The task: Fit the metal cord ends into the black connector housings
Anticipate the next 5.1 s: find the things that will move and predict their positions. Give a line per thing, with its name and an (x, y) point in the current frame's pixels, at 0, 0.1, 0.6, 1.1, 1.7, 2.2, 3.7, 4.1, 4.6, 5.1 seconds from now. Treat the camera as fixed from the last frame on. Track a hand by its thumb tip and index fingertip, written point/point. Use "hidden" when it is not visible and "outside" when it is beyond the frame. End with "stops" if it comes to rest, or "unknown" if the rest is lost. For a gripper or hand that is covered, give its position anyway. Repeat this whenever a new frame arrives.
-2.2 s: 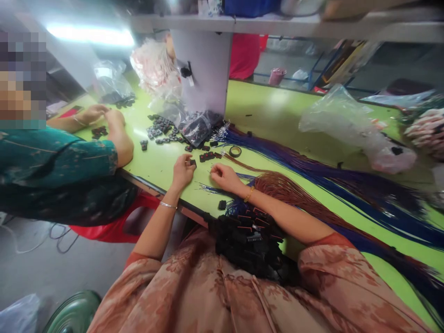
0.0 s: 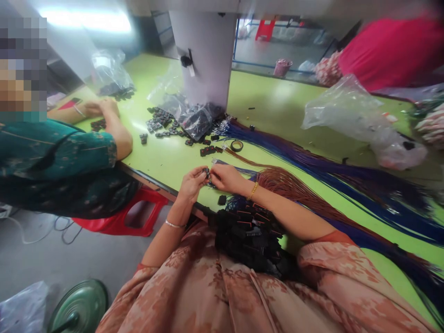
black connector housing: (207, 171) (207, 173) (206, 172) (208, 171) (213, 170) (216, 171) stops
blue cord with metal end: (211, 178) (211, 179) (219, 185) (219, 185) (221, 186) stops
purple cord with metal end: hidden hidden (220, 163) (217, 165) (219, 171) (220, 176) (228, 180) hidden hidden hidden
left hand: (209, 174)/(207, 168) (210, 175)/(207, 170) (205, 172)/(205, 167) (208, 170)/(207, 166) (212, 169)/(213, 164) (217, 170)/(215, 166) (217, 169)/(215, 165) (216, 170)/(216, 165) (218, 171)/(217, 167) (222, 170)/(221, 165)
right hand: (211, 177)/(211, 178) (211, 179)/(212, 180) (226, 163)/(227, 164) (222, 164)/(222, 166) (220, 170)/(224, 175) (220, 172)/(223, 176) (222, 159)/(221, 162) (223, 169)/(226, 172) (222, 173)/(223, 173) (225, 165)/(226, 169)

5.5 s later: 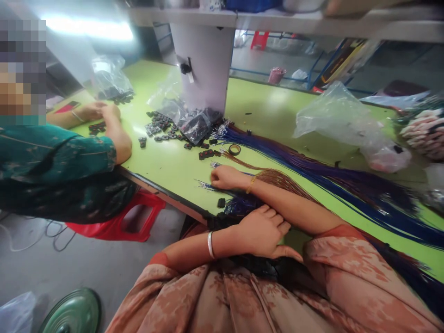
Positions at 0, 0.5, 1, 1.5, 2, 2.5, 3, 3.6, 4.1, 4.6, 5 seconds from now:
black connector housing: (202, 156) (202, 154) (197, 161) (203, 173) (205, 175) (207, 175) (205, 177) (212, 173) (213, 174) stops
blue cord with metal end: hidden (209, 185) (206, 174) (209, 173) (209, 175) (211, 180) (219, 189) (221, 189) stops
purple cord with metal end: hidden hidden hidden hidden hidden hidden (218, 167) (216, 168) (218, 173) (219, 176) (227, 184)
left hand: (305, 264)/(292, 234) (203, 157)/(203, 150) (200, 166)/(199, 156) (203, 173)/(204, 167) (204, 173)/(204, 168) (209, 175)/(206, 172) (206, 175)/(204, 172) (211, 172)/(211, 168) (213, 173)/(214, 168) (217, 174)/(214, 171) (218, 174)/(215, 171)
right hand: (217, 183)/(217, 185) (214, 185)/(214, 184) (211, 175)/(211, 177) (212, 173)/(215, 177) (212, 175)/(218, 180) (211, 178)/(215, 183) (226, 167)/(226, 168) (220, 169)/(221, 171) (221, 175)/(222, 177) (221, 176)/(222, 179) (224, 166)/(225, 170)

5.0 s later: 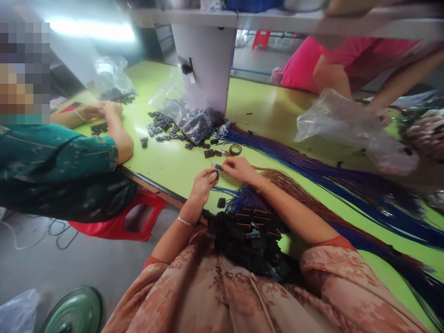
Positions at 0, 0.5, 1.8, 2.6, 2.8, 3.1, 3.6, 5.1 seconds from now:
black connector housing: (208, 154) (208, 154) (208, 154) (208, 154) (208, 154) (208, 154) (210, 153) (206, 175)
purple cord with metal end: (227, 183) (232, 173) hidden hidden hidden hidden hidden hidden
brown cord with metal end: hidden (228, 155) (221, 171) (223, 173) hidden hidden hidden hidden
left hand: (218, 173)/(215, 171) (219, 172)/(216, 170) (218, 172)/(216, 168) (222, 175)/(220, 171) (238, 182)/(240, 176) (292, 238)/(289, 230) (209, 156)/(210, 150) (205, 173)/(207, 169)
right hand: (225, 166)/(225, 169) (233, 158)/(233, 159) (223, 172)/(228, 176) (224, 173)/(228, 177) (226, 168)/(228, 172) (216, 186)/(217, 187) (215, 186)/(215, 185) (213, 175)/(217, 182)

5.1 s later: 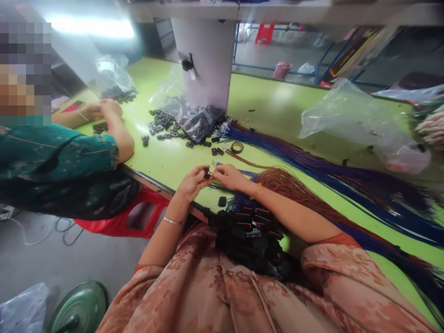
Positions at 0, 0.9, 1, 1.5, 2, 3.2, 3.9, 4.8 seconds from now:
black connector housing: (207, 174) (210, 178) (208, 178) (214, 174) (213, 175) (215, 174) stops
blue cord with metal end: (211, 175) (214, 183) (220, 188) (223, 188) stops
purple cord with metal end: hidden hidden (217, 165) (220, 165) (219, 165) (219, 173) (221, 176) (232, 178)
left hand: (206, 172)/(208, 168) (213, 176)/(209, 174) (211, 178)/(208, 175) (216, 173)/(215, 171) (213, 174)/(212, 170) (214, 173)/(213, 169) (217, 174)/(216, 171) (217, 172)/(216, 169)
right hand: (214, 174)/(219, 181) (214, 177)/(218, 182) (219, 170)/(220, 174) (226, 169)/(227, 169) (223, 166)/(223, 168) (219, 173)/(225, 178) (223, 171)/(224, 174) (227, 157)/(227, 159)

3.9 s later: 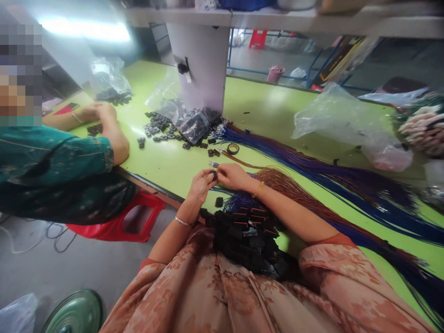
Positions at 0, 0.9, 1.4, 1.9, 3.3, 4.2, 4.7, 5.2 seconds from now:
black connector housing: (210, 153) (210, 153) (210, 153) (210, 153) (210, 153) (192, 158) (202, 169) (203, 169)
purple cord with metal end: (218, 177) (228, 179) hidden hidden hidden hidden hidden hidden
brown cord with metal end: hidden (220, 156) (221, 170) (221, 172) hidden hidden hidden hidden
right hand: (219, 172)/(221, 175) (224, 158)/(223, 160) (223, 170)/(225, 174) (222, 171)/(225, 176) unknown

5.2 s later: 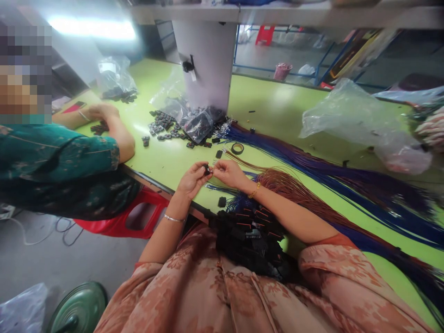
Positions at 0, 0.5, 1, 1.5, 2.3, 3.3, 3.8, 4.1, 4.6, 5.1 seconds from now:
black connector housing: (207, 169) (210, 170) (209, 174) (208, 174) (214, 171) (217, 173) stops
blue cord with metal end: (211, 171) (214, 177) (221, 188) stops
purple cord with metal end: hidden hidden (216, 165) (223, 165) (218, 166) (221, 174) (221, 177) (229, 182) (233, 173) hidden
brown cord with metal end: hidden hidden hidden hidden hidden hidden hidden hidden (230, 153) (222, 165)
left hand: (207, 168)/(206, 164) (210, 167)/(208, 167) (211, 171)/(208, 170) (210, 172)/(208, 170) (212, 170)/(212, 168) (217, 171)/(214, 169) stops
right hand: (213, 171)/(216, 175) (214, 173)/(214, 175) (219, 167)/(218, 169) (230, 166)/(231, 164) (221, 166)/(221, 168) (221, 174)/(223, 177) (221, 174)/(223, 177) (226, 164)/(226, 167) (235, 159)/(237, 158) (224, 166)/(225, 167)

